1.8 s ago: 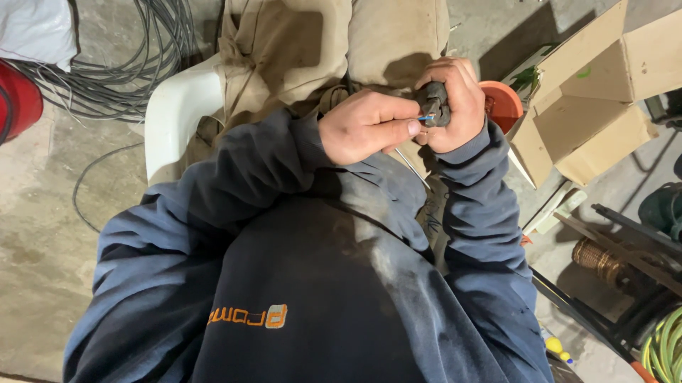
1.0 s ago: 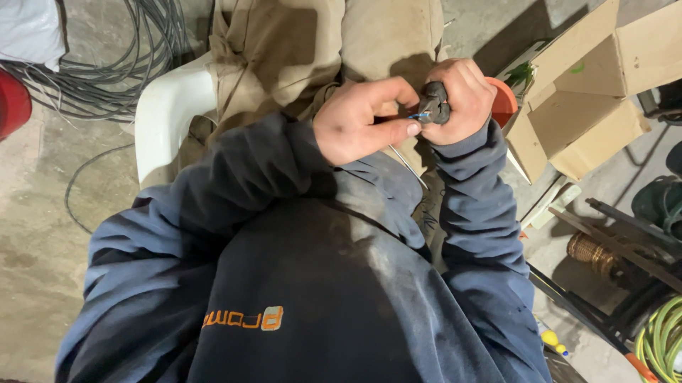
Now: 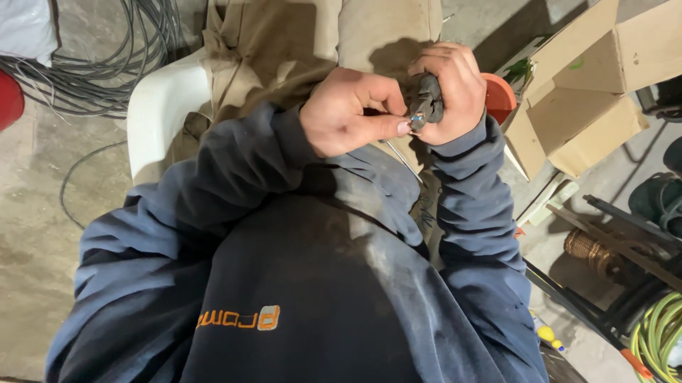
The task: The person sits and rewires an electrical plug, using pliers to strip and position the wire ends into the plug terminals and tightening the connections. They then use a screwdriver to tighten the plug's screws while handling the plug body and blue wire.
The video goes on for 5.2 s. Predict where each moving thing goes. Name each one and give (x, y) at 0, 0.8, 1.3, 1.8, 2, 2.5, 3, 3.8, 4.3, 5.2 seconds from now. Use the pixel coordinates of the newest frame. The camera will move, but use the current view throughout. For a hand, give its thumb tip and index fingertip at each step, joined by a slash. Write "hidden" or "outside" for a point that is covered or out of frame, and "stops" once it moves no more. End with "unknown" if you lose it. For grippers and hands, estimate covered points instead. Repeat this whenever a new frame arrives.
red and black cutting pliers: (428, 98) (426, 107) (424, 106) (415, 120) (415, 122) (412, 120) (424, 117) (438, 130) (432, 138) (418, 165)
black cable with blue wire: (412, 120) (411, 128) (409, 129) (408, 135) (413, 140) (414, 133) (416, 126) (418, 143) (411, 150) (412, 185)
left hand: (405, 128)/(396, 126) (405, 135)/(398, 132) (403, 131)/(398, 139) (400, 142)/(389, 139) (406, 144)/(404, 146) (412, 144)/(404, 152) (404, 125)/(396, 148) (408, 152)/(412, 143) (405, 163)/(410, 147) (397, 192)/(394, 188)
right hand: (402, 98)/(420, 70) (399, 105)/(424, 84) (388, 107)/(421, 78) (383, 121)/(401, 103) (381, 124)/(398, 105) (374, 124)/(386, 109) (387, 126)/(386, 98) (408, 133)/(423, 98) (408, 142)/(424, 117) (379, 184)/(402, 151)

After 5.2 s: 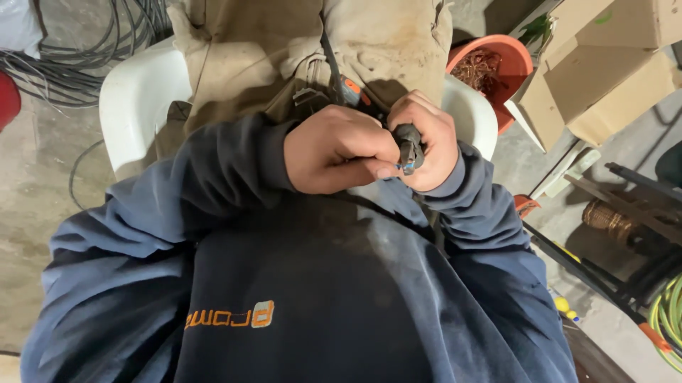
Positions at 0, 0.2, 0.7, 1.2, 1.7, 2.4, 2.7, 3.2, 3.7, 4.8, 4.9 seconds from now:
red and black cutting pliers: (408, 145) (411, 155) (559, 117) (438, 126) (379, 159) stops
black cable with blue wire: (402, 167) (402, 176) (399, 147) (396, 116) (392, 96) (404, 107) (405, 113) (398, 106) stops
left hand: (385, 176)/(383, 172) (389, 182)/(391, 182) (353, 169)/(360, 177) (391, 144)/(421, 109) (386, 107)/(384, 100) (393, 116)/(392, 136) (399, 117)/(392, 137) (389, 111)/(381, 132) (395, 110)/(386, 133) (394, 114)/(396, 130) (392, 111)/(387, 131)
right hand: (369, 167)/(393, 130) (371, 175)/(384, 143) (596, 150)/(617, 151) (430, 140)/(412, 113) (379, 147)/(391, 110) (411, 115)/(403, 97) (412, 119)/(407, 99) (398, 122)/(388, 105) (414, 109)/(407, 92) (422, 110)/(410, 87) (418, 116)/(404, 90)

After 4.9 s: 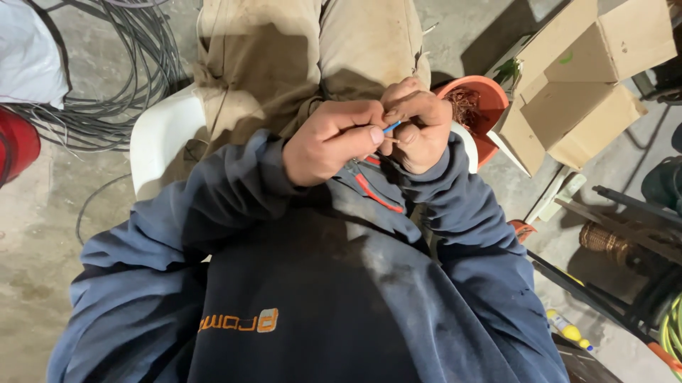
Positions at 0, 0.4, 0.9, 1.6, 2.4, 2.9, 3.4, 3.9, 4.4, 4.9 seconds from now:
red and black cutting pliers: (376, 183) (376, 183) (376, 183) (376, 183) (376, 183) (359, 166) (398, 178) (451, 173) (412, 114) (416, 118)
black cable with blue wire: (389, 129) (393, 129) (404, 103) (416, 107) (405, 103) (390, 78) (384, 75) (380, 83) (397, 128) (400, 135)
left hand: (381, 134)/(379, 151) (385, 135)/(382, 150) (402, 116)/(408, 98) (414, 117)/(412, 115) (397, 119)/(401, 111) (381, 89)/(402, 74) (377, 89)/(388, 78) (371, 100)/(381, 96) (389, 134)/(393, 151) (392, 141)/(397, 154)
right hand: (404, 137)/(393, 118) (399, 136)/(400, 126) (426, 119)/(421, 90) (423, 108)/(424, 109) (440, 102)/(430, 98) (355, 187)/(368, 147) (397, 196)/(396, 164) (436, 203)/(434, 169) (392, 124)/(409, 81) (404, 119)/(415, 82)

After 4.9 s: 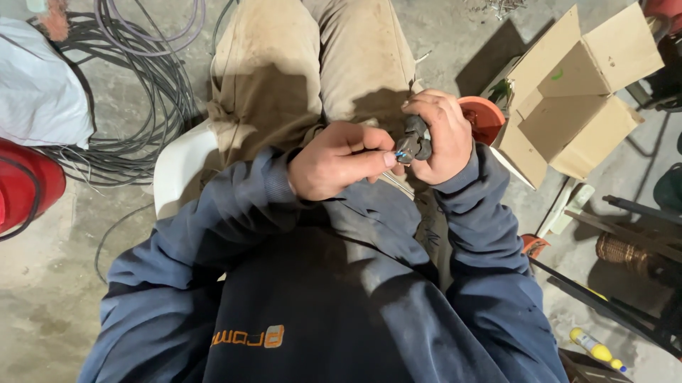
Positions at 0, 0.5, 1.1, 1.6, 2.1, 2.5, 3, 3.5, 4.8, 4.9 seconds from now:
red and black cutting pliers: (416, 139) (451, 119) (415, 148) (416, 151) (417, 139) (414, 145) (417, 153) (412, 151) (409, 154) (407, 147)
black cable with blue wire: (397, 155) (389, 145) (399, 162) (398, 168) (394, 171) (395, 173) (399, 180) (392, 178) stops
left hand: (391, 161)/(396, 173) (385, 155)/(403, 128) (389, 168)/(393, 175) (390, 173)/(393, 168) (387, 168)/(385, 179) (388, 174)/(387, 180) (392, 179)/(393, 183) (385, 179)/(377, 171) stops
right hand: (402, 141)/(410, 106) (438, 134)/(443, 84) (400, 155)/(406, 116) (404, 153)/(415, 127) (399, 131)/(410, 108) (393, 144)/(404, 113) (399, 142)/(412, 127) (396, 158)/(402, 117) (397, 153)/(405, 127) (391, 149)/(396, 116)

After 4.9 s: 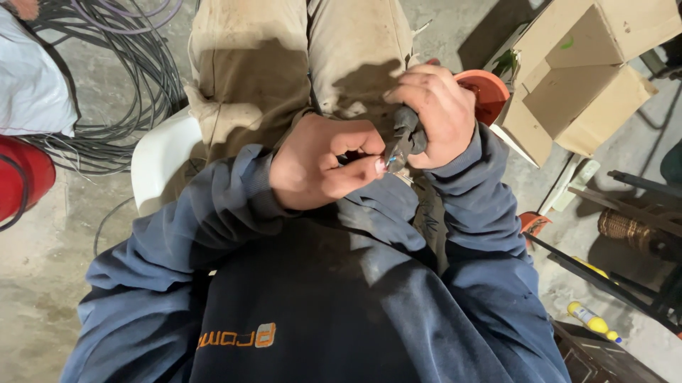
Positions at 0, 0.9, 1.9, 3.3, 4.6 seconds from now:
red and black cutting pliers: (407, 130) (407, 136) (378, 257) (385, 209) (385, 209)
black cable with blue wire: (387, 163) (387, 166) (336, 189) (391, 161) (396, 157)
left hand: (382, 165)/(372, 159) (382, 163)/(379, 164) (361, 259)/(346, 256) (391, 167)/(380, 163) (384, 160)/(375, 170)
right hand: (390, 131)/(394, 94) (386, 131)/(398, 96) (360, 256)/(364, 239) (404, 171)/(409, 156) (401, 159)/(398, 148)

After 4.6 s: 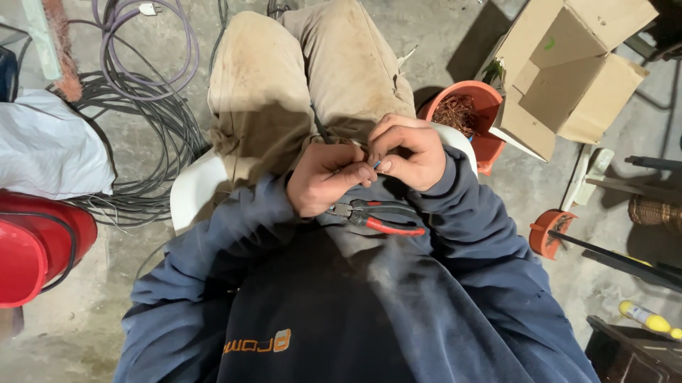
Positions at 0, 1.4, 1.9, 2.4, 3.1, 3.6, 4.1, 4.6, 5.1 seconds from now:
black cable with blue wire: (376, 165) (380, 165) (384, 171) (379, 170) (381, 171) (382, 164) (393, 178) (389, 176) (387, 182)
left hand: (366, 169)/(361, 180) (363, 178)/(370, 169) (369, 180)/(378, 169) (368, 180)/(371, 162) (369, 170)/(375, 166) (376, 166)/(380, 169) (383, 184)/(388, 175) (378, 184)/(381, 176) (371, 189)/(376, 182)
right hand: (379, 165)/(377, 157) (398, 177)/(400, 167) (393, 170)/(394, 174) (401, 171)/(393, 160) (398, 179)/(400, 166) (416, 172)/(417, 162) (403, 179)/(402, 179) (413, 172)/(401, 163) (402, 188)/(403, 172)

